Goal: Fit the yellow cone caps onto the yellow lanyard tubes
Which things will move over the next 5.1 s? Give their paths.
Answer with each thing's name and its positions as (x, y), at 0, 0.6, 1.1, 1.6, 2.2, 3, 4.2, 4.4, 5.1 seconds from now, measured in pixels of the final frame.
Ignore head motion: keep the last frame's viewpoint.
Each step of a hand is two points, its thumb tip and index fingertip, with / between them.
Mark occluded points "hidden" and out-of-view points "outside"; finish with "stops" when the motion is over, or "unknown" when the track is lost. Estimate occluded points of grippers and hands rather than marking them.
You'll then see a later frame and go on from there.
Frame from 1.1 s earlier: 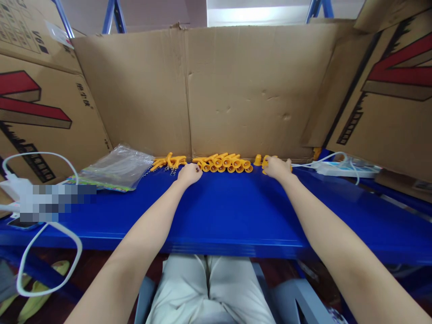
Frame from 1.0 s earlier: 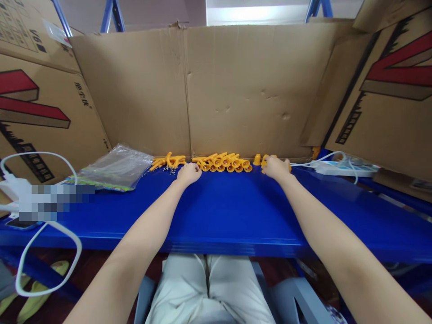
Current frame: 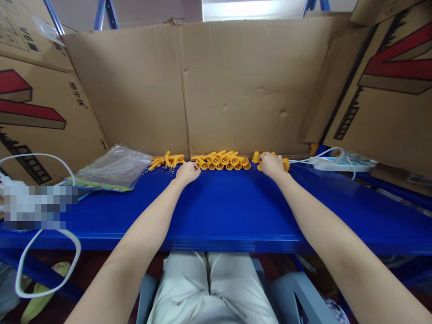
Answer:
yellow bell-shaped cap: (260, 167) (250, 168) (248, 168) stops
yellow lanyard tube: hidden hidden hidden hidden (174, 153) (207, 173) stops
left hand: (198, 170)/(199, 173) (198, 170)/(199, 173) (194, 167)/(194, 167) (179, 170)/(173, 165) (176, 150)/(177, 148) (208, 176)/(211, 174) (201, 178)/(200, 177) (202, 178)/(201, 177) (203, 177)/(204, 174)
right hand: (263, 163)/(258, 161) (253, 162)/(249, 160) (246, 172)/(248, 167) (244, 172)/(247, 168) (244, 172)/(245, 168) (243, 172)/(246, 169) (227, 170)/(225, 171) (230, 170)/(227, 171) (224, 175)/(217, 169)

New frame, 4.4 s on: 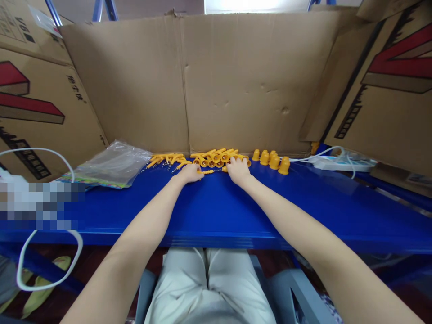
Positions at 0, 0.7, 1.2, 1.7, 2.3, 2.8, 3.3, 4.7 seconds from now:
right hand: (231, 168)/(227, 168) (224, 173)/(218, 166) (223, 172)/(220, 162) (224, 170)/(224, 164) (221, 167)/(226, 165) (225, 157)/(228, 172) (223, 164)/(226, 172) (223, 168)/(224, 169)

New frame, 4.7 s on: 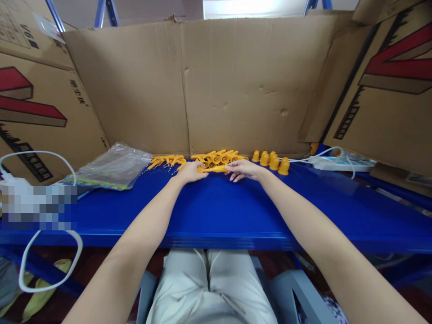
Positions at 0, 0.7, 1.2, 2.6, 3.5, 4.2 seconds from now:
left hand: (208, 174)/(203, 170) (209, 175)/(203, 171) (210, 175)/(204, 172) (212, 173)/(206, 169) (213, 174)/(206, 168) (212, 175)/(209, 160)

